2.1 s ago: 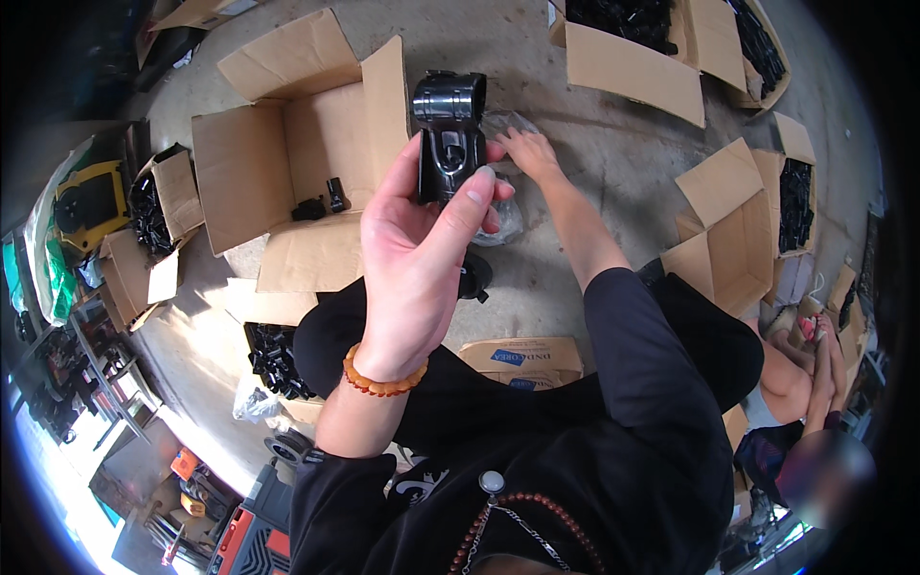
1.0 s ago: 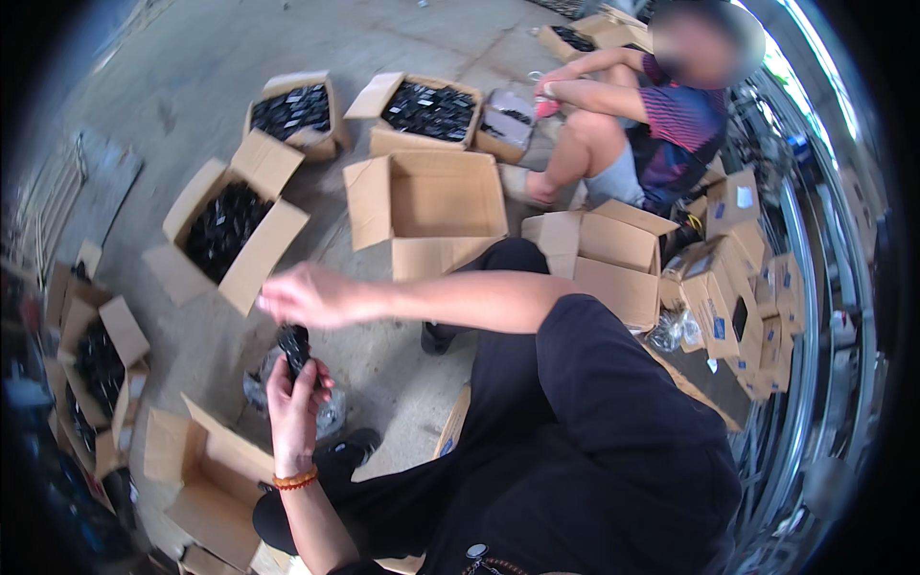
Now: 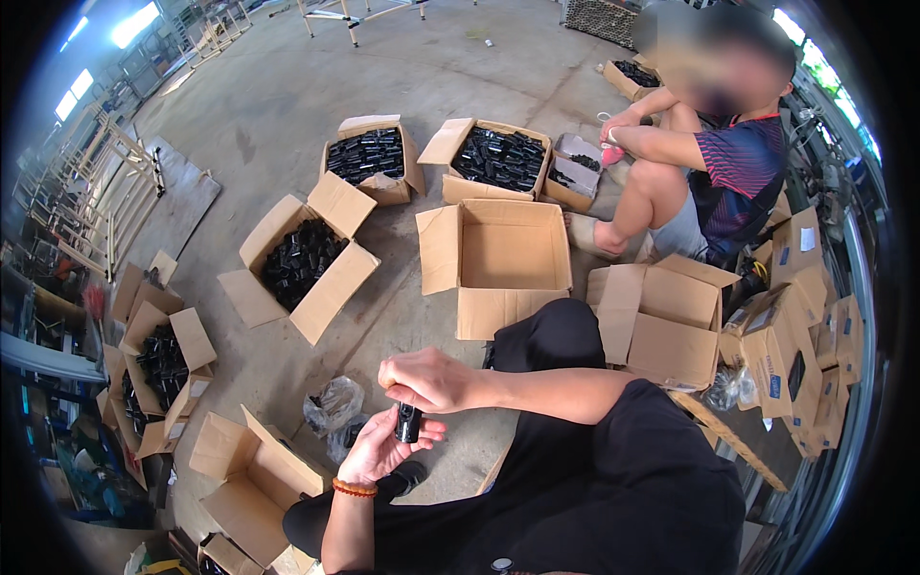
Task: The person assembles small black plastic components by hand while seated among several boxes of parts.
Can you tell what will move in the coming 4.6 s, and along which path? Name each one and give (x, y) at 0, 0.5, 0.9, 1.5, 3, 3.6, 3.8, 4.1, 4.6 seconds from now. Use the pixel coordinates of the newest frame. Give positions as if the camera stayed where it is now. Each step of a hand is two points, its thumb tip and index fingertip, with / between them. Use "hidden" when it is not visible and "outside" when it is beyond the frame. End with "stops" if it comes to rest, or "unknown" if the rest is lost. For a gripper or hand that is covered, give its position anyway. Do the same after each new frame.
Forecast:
black pipe clamp joint: (408, 418) (407, 413) (409, 409) (406, 413) (371, 378) stops
left hand: (388, 406)/(425, 410) (385, 400)/(414, 411) (386, 406)/(417, 408) (380, 407)/(411, 409) (358, 395)/(363, 363) (360, 399)/(355, 366) (361, 399)/(355, 366) (368, 400)/(353, 368) (366, 396)/(359, 364)
right hand: (391, 391)/(397, 384) (396, 390)/(401, 380) (401, 367)/(402, 371) (389, 387)/(395, 377) (391, 383)/(381, 374) (388, 385)/(379, 375) (387, 386)/(379, 376) (382, 384)/(388, 377) (382, 374)/(389, 373)

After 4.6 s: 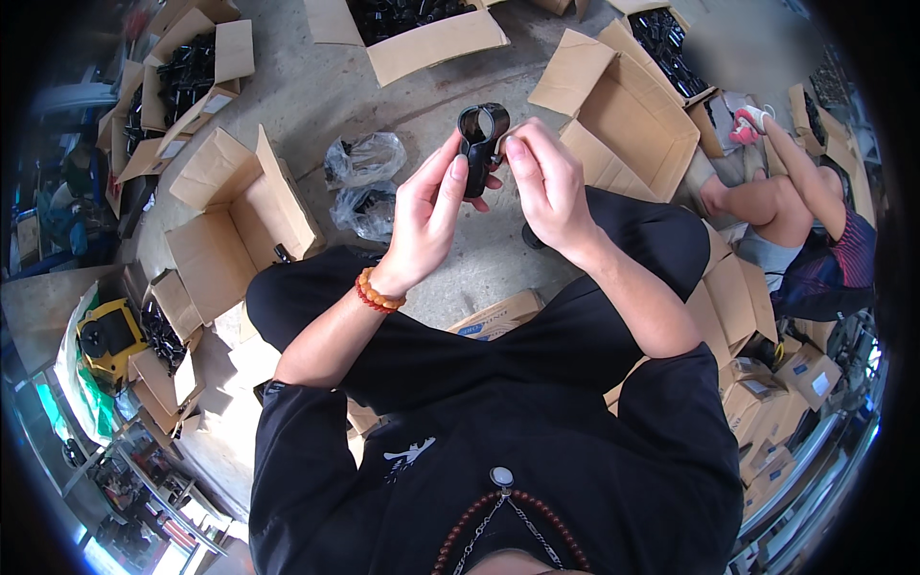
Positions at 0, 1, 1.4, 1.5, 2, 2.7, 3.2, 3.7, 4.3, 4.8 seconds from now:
black pipe clamp joint: (480, 147) (485, 148) (482, 148) (479, 146) (481, 147) (433, 145) (431, 145) (441, 145) stops
left hand: (462, 163)/(471, 120) (469, 181)/(461, 120) (467, 182)/(454, 122) (465, 179)/(451, 122) (457, 179)/(455, 121) (421, 169)/(414, 130) (420, 170)/(417, 136) (430, 167)/(431, 135) (434, 164)/(432, 127) (432, 157)/(435, 125)
right hand: (503, 148)/(509, 152) (503, 165)/(509, 153) (501, 171)/(508, 165) (500, 176)/(508, 168) (497, 178)/(505, 154) (484, 168)/(493, 159) (483, 166)/(489, 160) (483, 167)/(490, 151) (482, 163)/(490, 150) (477, 157)/(483, 151)

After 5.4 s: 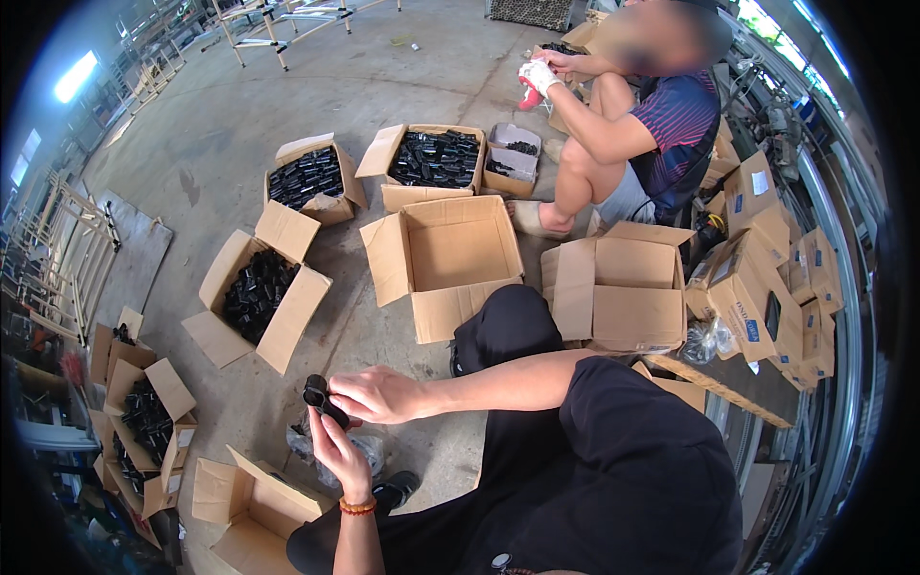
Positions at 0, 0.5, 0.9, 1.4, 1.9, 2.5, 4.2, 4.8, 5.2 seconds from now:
black pipe clamp joint: (323, 401) (342, 397) (320, 401) (364, 365) (443, 401) hidden hidden hidden hidden
left hand: (324, 417)/(311, 396) (328, 407)/(334, 382) (306, 423)/(312, 388) (364, 418)/(337, 392) (366, 442)/(349, 425) (355, 445)/(343, 438) (285, 533)/(288, 534) (325, 524)/(313, 530) (320, 522)/(313, 528)
right hand: (337, 404)/(343, 394) (341, 386)/(335, 391) (342, 392)/(318, 373) (352, 357)/(356, 365) (424, 388)/(429, 395) (320, 325)/(324, 327) (388, 422)/(396, 427) (354, 457)/(348, 453) (354, 453)/(351, 450)

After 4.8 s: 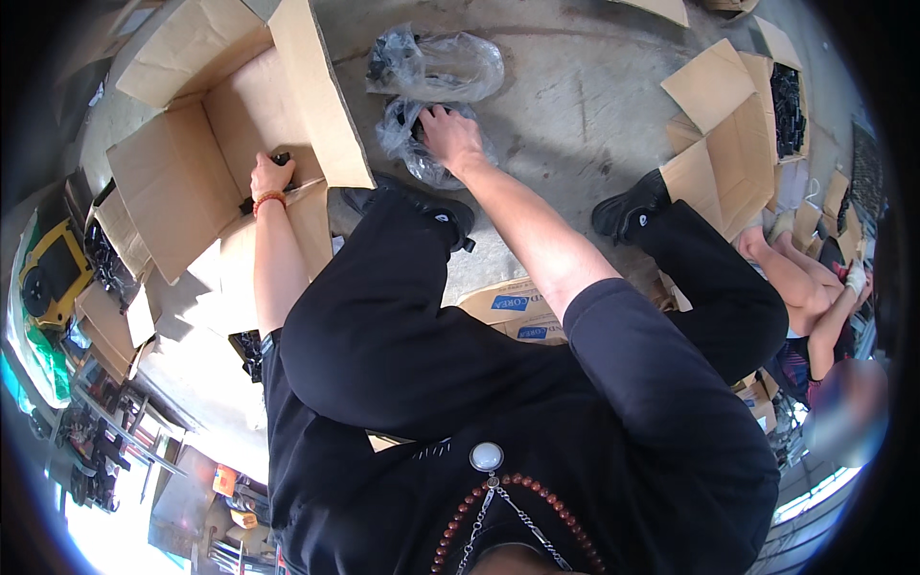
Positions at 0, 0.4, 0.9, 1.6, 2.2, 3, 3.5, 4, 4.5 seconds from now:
black pipe clamp joint: (283, 164) (281, 164) (212, 180) hidden (848, 406) (833, 317) (824, 301) (814, 307) (804, 317)
small black bolt: hidden hidden hidden (730, 125) (791, 175) (843, 237) hidden hidden hidden
left hand: (291, 164)/(266, 157) (289, 160)/(271, 158) (196, 184)/(187, 135) (245, 267)/(265, 98) (850, 335)/(861, 312) (789, 189)/(779, 165) (777, 241)/(777, 191) (754, 268)/(752, 218) (762, 266)/(759, 226)
right hand: (431, 133)/(428, 121) (438, 130)/(435, 122) (468, 120)/(466, 107) (756, 139)/(733, 106) unknown

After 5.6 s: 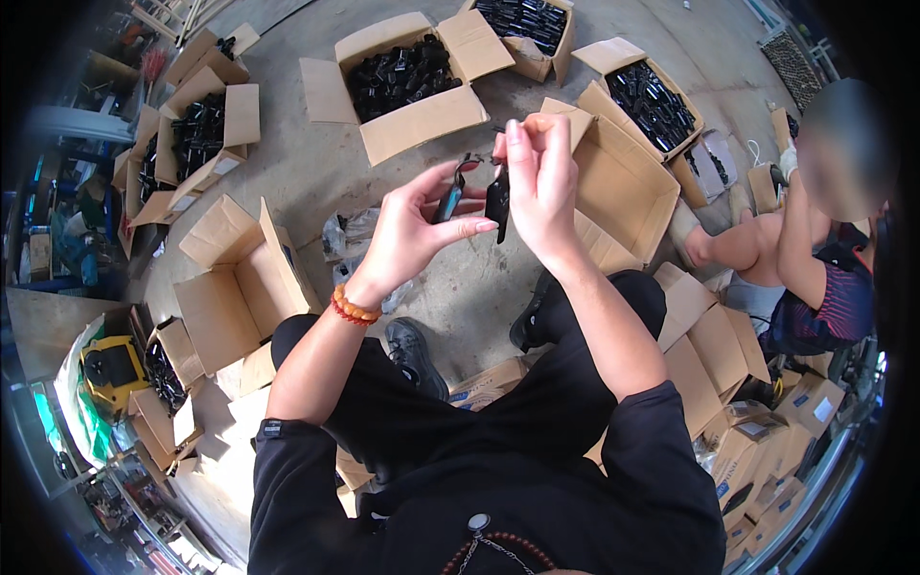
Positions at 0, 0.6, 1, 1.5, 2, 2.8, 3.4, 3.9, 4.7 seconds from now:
black pipe clamp joint: (476, 193) (480, 193) (482, 198) (481, 197) (496, 195) stops
small black bolt: (500, 129) (506, 143) (502, 145) (499, 152) (515, 139) (525, 147) (524, 144) stops
left hand: (484, 223)/(471, 168) (498, 243)/(468, 166) (510, 253)/(472, 168) (508, 245)/(466, 166) (506, 228)/(486, 137) (505, 229)/(495, 146) stops
right hand: (508, 131)/(520, 132) (510, 146)/(522, 137) (507, 147)/(519, 138) (508, 153)/(517, 142) (525, 144)/(530, 137) (526, 152)/(538, 141) (528, 150)/(538, 138) (527, 152)/(538, 141) (535, 144)/(539, 136)

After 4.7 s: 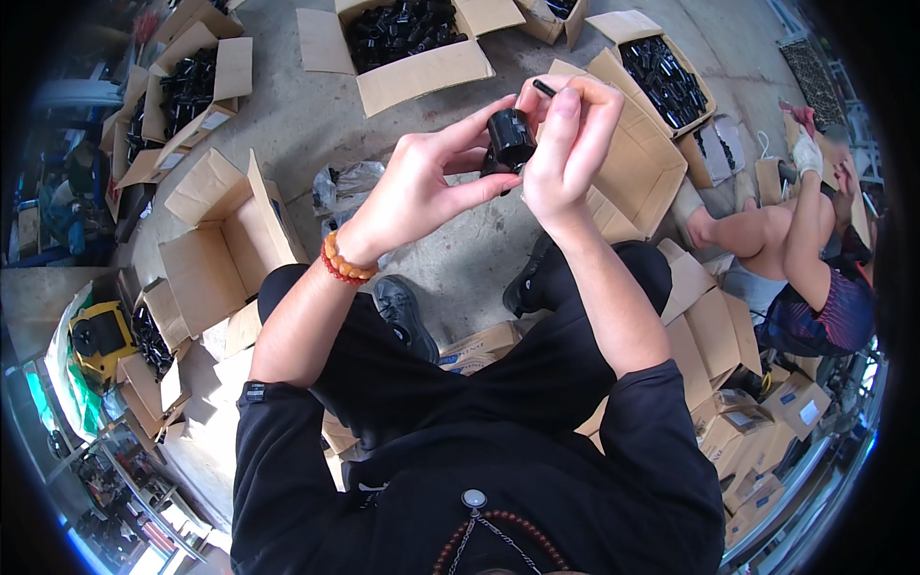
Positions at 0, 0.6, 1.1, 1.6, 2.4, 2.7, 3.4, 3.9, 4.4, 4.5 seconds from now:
black pipe clamp joint: (507, 141) (461, 108) (454, 97) (448, 93) (443, 129) (409, 113) (249, 114) (226, 122) (204, 130) (214, 122)
small black bolt: (546, 89) (499, 100) (484, 103) hidden hidden hidden hidden hidden hidden hidden
left hand: (511, 185)/(509, 101) (443, 111)/(479, 86) (467, 135)/(442, 42) (451, 127)/(432, 40) (427, 125)/(425, 90) (383, 106)/(426, 113) (185, 126)/(212, 108) (146, 156)/(170, 127) (178, 135)/(206, 117) (190, 128)/(217, 110)
right hand: (555, 94)/(558, 86) (493, 114)/(502, 83) (492, 118)/(499, 100) (477, 112)/(463, 90) (471, 111)/(451, 119) (431, 90)/(417, 97) (250, 60)/(254, 60) (351, 181)/(347, 175) (344, 183)/(351, 177) (359, 173)/(367, 168)

